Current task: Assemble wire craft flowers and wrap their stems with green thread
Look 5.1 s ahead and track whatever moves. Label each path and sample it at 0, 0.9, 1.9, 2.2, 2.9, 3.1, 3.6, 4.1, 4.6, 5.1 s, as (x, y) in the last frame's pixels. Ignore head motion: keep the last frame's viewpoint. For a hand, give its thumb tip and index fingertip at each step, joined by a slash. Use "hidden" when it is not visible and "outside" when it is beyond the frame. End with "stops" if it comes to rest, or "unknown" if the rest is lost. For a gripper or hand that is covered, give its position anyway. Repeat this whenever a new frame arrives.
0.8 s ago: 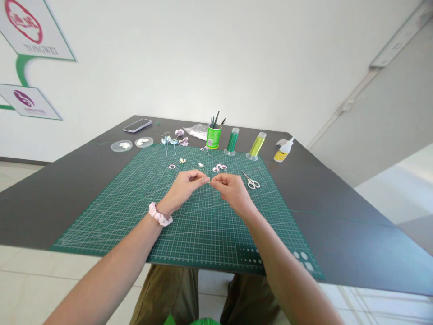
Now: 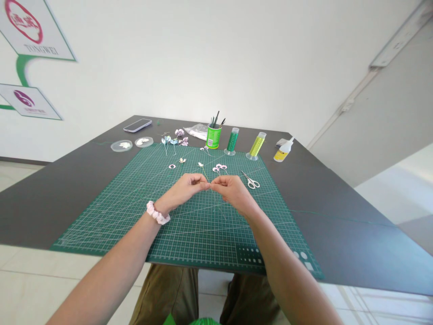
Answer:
pale green leaf on a thread-wrapped wire stem: (210, 185) (211, 188) (212, 189) (210, 187) (207, 186) (207, 186) (205, 178) (200, 171) (197, 170) (195, 171)
left hand: (212, 185)/(207, 191) (213, 186)/(207, 192) (213, 188)/(208, 193) (212, 185)/(207, 191) (207, 182)/(202, 189) (207, 183)/(202, 189) (205, 175)/(198, 182) (198, 167)/(195, 176) (197, 167)/(195, 176) (193, 166)/(193, 175)
right hand: (208, 185)/(212, 191) (211, 180)/(215, 186) (211, 180)/(216, 186) (213, 180)/(216, 186) (218, 186)/(222, 191) (222, 179)/(226, 184) (212, 184)/(216, 190) (201, 191)/(203, 198) (196, 192)/(197, 198) (197, 194)/(198, 200)

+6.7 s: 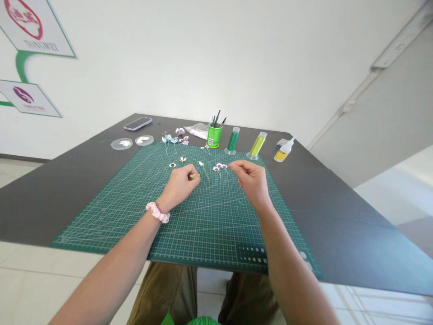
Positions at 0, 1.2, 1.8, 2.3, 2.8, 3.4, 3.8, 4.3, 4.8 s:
pale green leaf on a thread-wrapped wire stem: (194, 176) (207, 182) (207, 183) (208, 183) (208, 184) (208, 186) (209, 186) stops
left hand: (196, 177)/(196, 182) (209, 181)/(201, 186) (209, 181)/(201, 187) (211, 181)/(202, 188) (211, 182)/(204, 189) (212, 184)/(205, 192) (212, 184)/(205, 191) stops
right hand: (232, 165)/(228, 171) (215, 189)/(205, 177) (210, 187)/(206, 180) (207, 181)/(207, 187) (205, 182)/(209, 193) (206, 184)/(212, 194) (209, 187)/(212, 194) (212, 184)/(214, 190) (212, 184)/(213, 190)

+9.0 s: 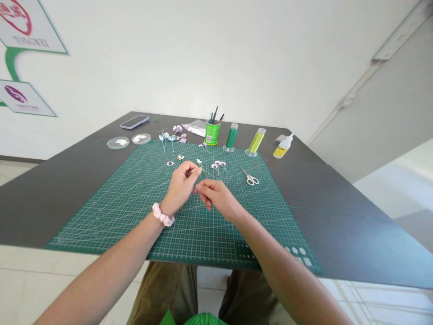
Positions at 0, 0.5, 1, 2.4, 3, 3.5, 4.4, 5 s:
pale green leaf on a thread-wrapped wire stem: (203, 171) (194, 169) (193, 173) (212, 189) (208, 177) (207, 177) (206, 177) (202, 170)
left hand: (201, 169)/(198, 176) (194, 168)/(193, 177) (196, 171)/(194, 178) (212, 189)/(206, 190) (207, 175)/(202, 179) (207, 175)/(201, 179) (206, 173)/(201, 176) (200, 166)/(195, 170)
right hand: (196, 186)/(196, 196) (206, 183)/(207, 193) (219, 172)/(220, 181) (214, 174)/(213, 182) (207, 180)/(211, 190) (205, 181)/(208, 191) (205, 186)/(198, 177) (202, 185)/(200, 192)

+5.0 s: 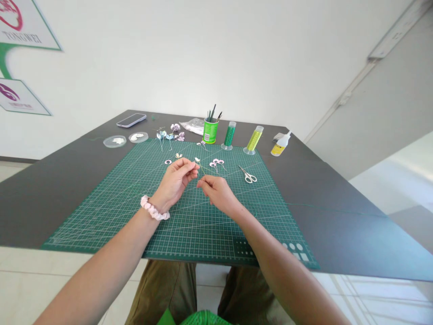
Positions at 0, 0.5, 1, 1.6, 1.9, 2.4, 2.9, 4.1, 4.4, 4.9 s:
pale green leaf on a thread-wrapped wire stem: (200, 168) (201, 171) (203, 173) (205, 176) (205, 176) (207, 178) (204, 180) (208, 170) stops
left hand: (198, 164)/(193, 168) (199, 164)/(194, 169) (203, 167)/(197, 172) (204, 170)/(198, 175) (208, 172)/(202, 178) (210, 177)/(203, 183) (211, 178)/(204, 184) (214, 181)/(211, 189) (214, 181)/(213, 180) (214, 180)/(212, 177)
right hand: (200, 183)/(198, 190) (205, 184)/(200, 185) (200, 186)/(197, 181) (205, 179)/(202, 181) (204, 173)/(204, 181) (204, 173)/(209, 183) (201, 181)/(208, 190) (206, 171)/(214, 183) (208, 172)/(214, 181) (206, 171)/(210, 180)

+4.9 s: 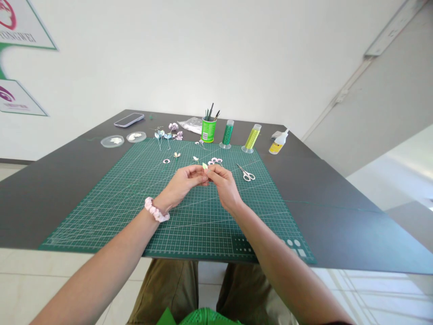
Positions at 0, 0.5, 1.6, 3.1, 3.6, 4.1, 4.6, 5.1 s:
left hand: (212, 178)/(209, 176) (212, 178)/(209, 173) (209, 179)/(207, 168) (208, 179)/(207, 176) (210, 177)/(204, 178) (205, 174)/(203, 179) stops
right hand: (204, 169)/(208, 179) (203, 168)/(207, 179) (214, 165)/(213, 171) (206, 170)/(208, 174) stops

